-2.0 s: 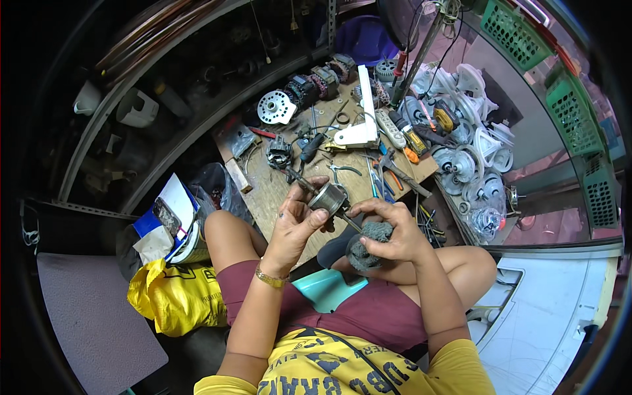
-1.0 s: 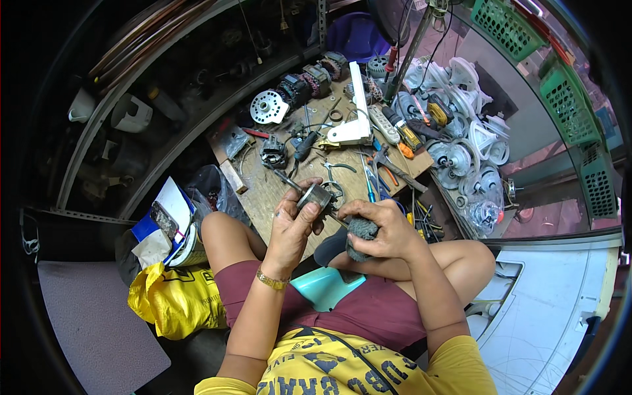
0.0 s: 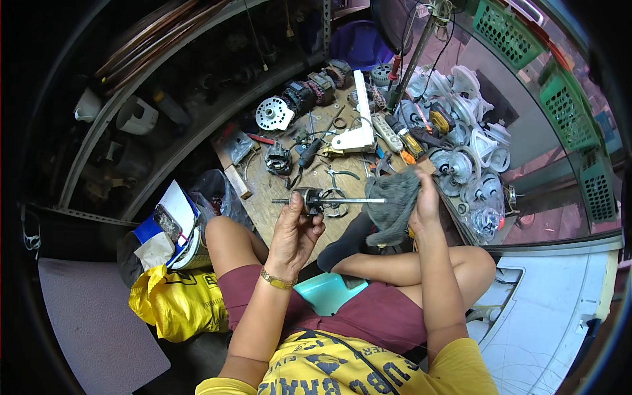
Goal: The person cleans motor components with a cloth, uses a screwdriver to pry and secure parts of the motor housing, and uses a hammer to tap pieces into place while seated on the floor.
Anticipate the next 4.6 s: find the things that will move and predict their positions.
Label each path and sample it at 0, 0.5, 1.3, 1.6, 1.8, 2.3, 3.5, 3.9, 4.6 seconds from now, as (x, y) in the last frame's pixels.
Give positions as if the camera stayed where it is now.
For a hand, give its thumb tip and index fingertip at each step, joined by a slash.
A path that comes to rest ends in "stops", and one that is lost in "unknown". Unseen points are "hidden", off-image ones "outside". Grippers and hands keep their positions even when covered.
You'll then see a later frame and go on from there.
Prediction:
metal motor rotor with shaft: (310, 201) (321, 205) (317, 214) (297, 225) (277, 224) (261, 207) (272, 203) (269, 203) (265, 210)
grey cleaning cloth: (392, 203) (342, 246) (340, 239) (328, 244) (333, 238) (357, 202) stops
long blue-handled screwdriver: (371, 191) (371, 191) (371, 191) (371, 191) (371, 191) hidden hidden (344, 214) (321, 237)
left hand: (294, 193)/(309, 202) (321, 209)/(316, 194) (296, 215)/(319, 216) (301, 241)/(296, 214) (286, 234)/(285, 224) (266, 207)/(269, 202) (284, 205)/(273, 204) (283, 206)/(271, 202) (282, 222)/(265, 205)
right hand: (412, 172)/(400, 169) (332, 214)/(335, 202) (330, 218)/(331, 209) (305, 223)/(309, 216) (311, 207)/(319, 203) (330, 152)/(332, 148) (314, 142)/(330, 147) (360, 238)/(351, 232) (352, 254)/(354, 240)

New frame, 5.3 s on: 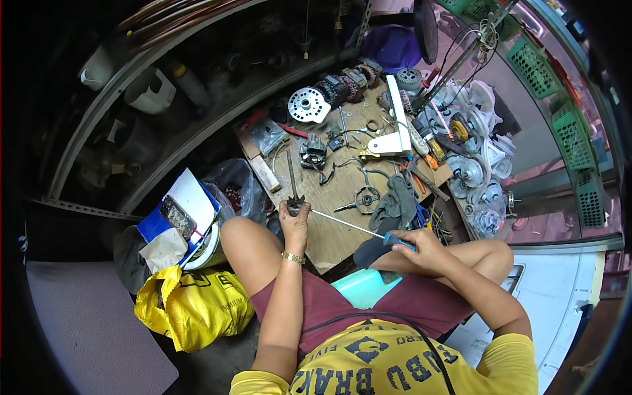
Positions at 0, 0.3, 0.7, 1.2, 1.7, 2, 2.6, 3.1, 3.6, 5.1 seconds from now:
metal motor rotor with shaft: (295, 205) (298, 206) (316, 206) (334, 226) (339, 250) (338, 253) (315, 267) (319, 194) (329, 209) (349, 238)
grey cleaning cloth: (395, 205) (395, 205) (395, 205) (395, 205) (395, 205) (395, 205) (395, 205) (395, 205) (395, 205) (432, 224)
long blue-handled screwdriver: (373, 234) (403, 220) (395, 176) stops
left hand: (311, 203)/(302, 205) (315, 206)/(299, 204) (330, 210)/(313, 205) (344, 234)/(328, 218) (348, 265)/(339, 245) (348, 271)/(340, 251) (324, 286)/(325, 274) (329, 201)/(320, 184) (342, 215)/(314, 194) (361, 245)/(342, 227)
right hand: (397, 249)/(394, 236) (409, 229)/(408, 219) (399, 192)/(408, 175) (339, 240)/(335, 218) (366, 248)/(357, 231) (377, 256)/(358, 233) (422, 249)/(424, 261) (345, 150)/(348, 144) (341, 200)/(340, 193) (440, 208)/(433, 204)

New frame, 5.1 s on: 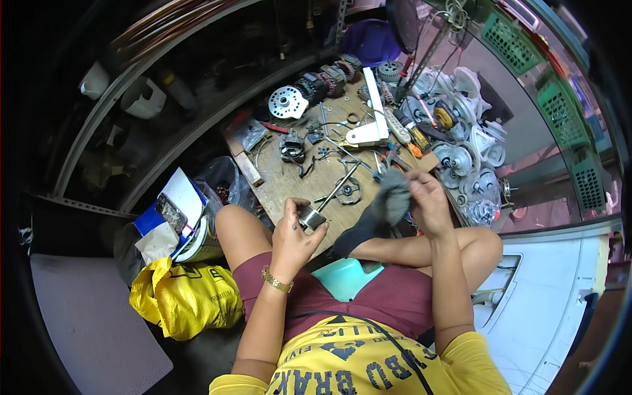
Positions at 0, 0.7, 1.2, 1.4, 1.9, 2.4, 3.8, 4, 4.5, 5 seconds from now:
metal motor rotor with shaft: (312, 218) (320, 223) (326, 228) (330, 230) (340, 229) (340, 228) (327, 204) (323, 204) stops
grey cleaning cloth: (392, 198) (373, 231) (370, 210) (387, 195) (388, 212) (375, 241) (366, 226) (347, 223) (342, 222) (342, 221)
left hand: (325, 226)/(304, 207) (332, 237)/(316, 216) (332, 240)/(318, 215) (337, 243)/(322, 217) (352, 240)/(336, 217) (360, 240)/(332, 209) (310, 204)/(337, 195) (308, 205)/(330, 193) (309, 207)/(330, 198) (307, 208)/(325, 195)
right hand: (404, 184)/(397, 181) (346, 208)/(345, 204) (366, 203)/(361, 196) (390, 187)/(388, 181) (408, 192)/(402, 180) (368, 241)/(362, 212) (399, 191)/(378, 189) (360, 211)/(348, 205) (332, 221)/(338, 204) (338, 226)/(342, 210)

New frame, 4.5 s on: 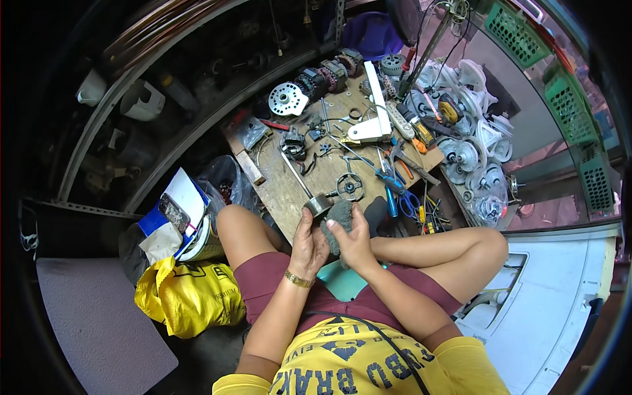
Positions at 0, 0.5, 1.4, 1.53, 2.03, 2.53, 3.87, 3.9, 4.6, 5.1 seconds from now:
metal motor rotor with shaft: (317, 205) (313, 205) (294, 209) (292, 208) (299, 211) (300, 214) (288, 199) (292, 199) (302, 210) (307, 217)
grey cleaning cloth: (338, 223) (337, 222) (364, 222) (370, 209) (371, 205) (362, 202) stops
small grey-handled pliers: (352, 161) (352, 161) (352, 161) (352, 161) (352, 161) (352, 161) (344, 153) (346, 152) (320, 215) (322, 222)
left hand: (303, 210)/(325, 199) (301, 211)/(320, 196) (279, 211)/(298, 203) (278, 211)/(298, 201) (280, 215)/(297, 199) (287, 217)/(303, 202) (303, 204)/(296, 194) (305, 205)/(299, 194) (311, 216)/(305, 199) (316, 222)/(308, 207)
right hand: (328, 223)/(334, 205) (334, 227)/(338, 211) (375, 208)/(375, 200) (382, 195)/(385, 187) (373, 204)/(385, 190) (314, 228)/(311, 233) (346, 161)/(353, 159) (348, 160)/(354, 158) (320, 226)/(322, 212) (321, 232)/(321, 219)

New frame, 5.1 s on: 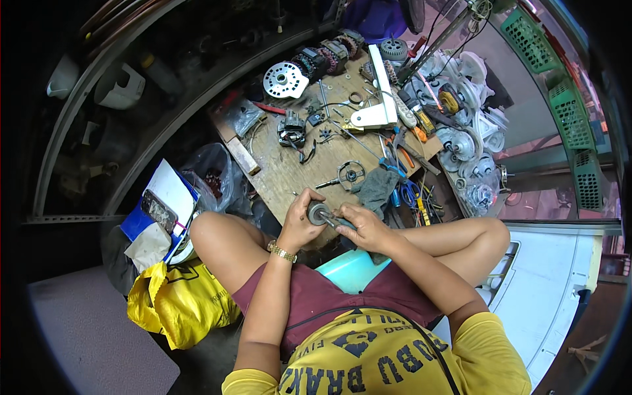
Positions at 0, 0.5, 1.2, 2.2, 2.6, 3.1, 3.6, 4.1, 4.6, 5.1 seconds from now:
metal motor rotor with shaft: (318, 213) (317, 208) (315, 202) (301, 185) (291, 188) (280, 192) (281, 195) (287, 203) (328, 178) (345, 184)
small grey-handled pliers: (343, 222) (340, 215) (354, 148) hidden hidden (354, 161) stops
claw hammer: (412, 153) (412, 153) (412, 153) (412, 153) (412, 153) (412, 153) (412, 153) (404, 147) (459, 119) (405, 189)
left hand: (328, 219)/(319, 202) (327, 215)/(319, 200) (325, 214)/(317, 202) (314, 192)/(313, 175) (309, 191)/(306, 178) (293, 195)/(289, 183) (292, 198)/(285, 191) (306, 204)/(295, 199) (341, 183)/(330, 176) (358, 188)/(349, 178)
right hand: (337, 230)/(335, 215) (335, 222)/(334, 209) (349, 155)/(354, 148) (345, 140)/(354, 123) (287, 318)/(298, 307) (255, 338)/(256, 329) (397, 171)/(396, 170) (408, 154)/(410, 147) (457, 133)/(449, 132) (407, 202)/(411, 192)

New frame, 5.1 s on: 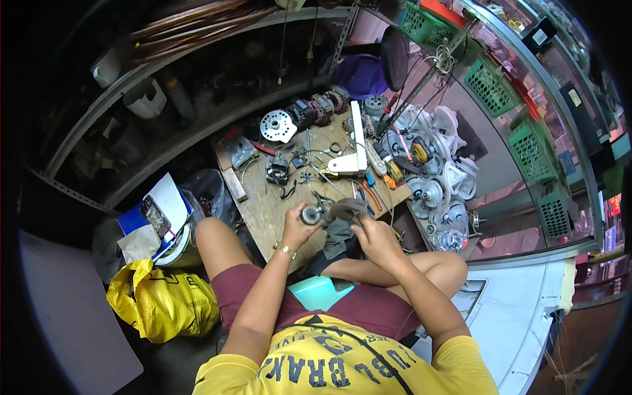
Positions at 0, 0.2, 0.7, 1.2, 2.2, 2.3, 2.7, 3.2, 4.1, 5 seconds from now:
metal motor rotor with shaft: (311, 214) (308, 212) (304, 209) (310, 205) (290, 225) (296, 220) (330, 205) (340, 221) stops
claw hammer: (352, 215) (444, 165) (416, 170) (556, 152) (369, 190) (374, 187) (369, 196) stops
left hand: (321, 218)/(315, 210) (315, 219)/(309, 210) (316, 216)/(309, 206) (317, 212)/(311, 202) (298, 224)/(292, 224) (300, 222)/(294, 221) (326, 203)/(332, 206) (187, 219)/(163, 205) (168, 306)/(144, 303) (190, 278)/(167, 272)
right hand: (353, 225)/(358, 219) (432, 190)/(427, 184) (391, 196)/(392, 194) (521, 176)/(505, 151) (366, 204)/(374, 190) (365, 203)/(373, 187) (332, 208)/(332, 202) (361, 210)/(343, 215) (349, 212)/(335, 214) (346, 214)/(337, 216)

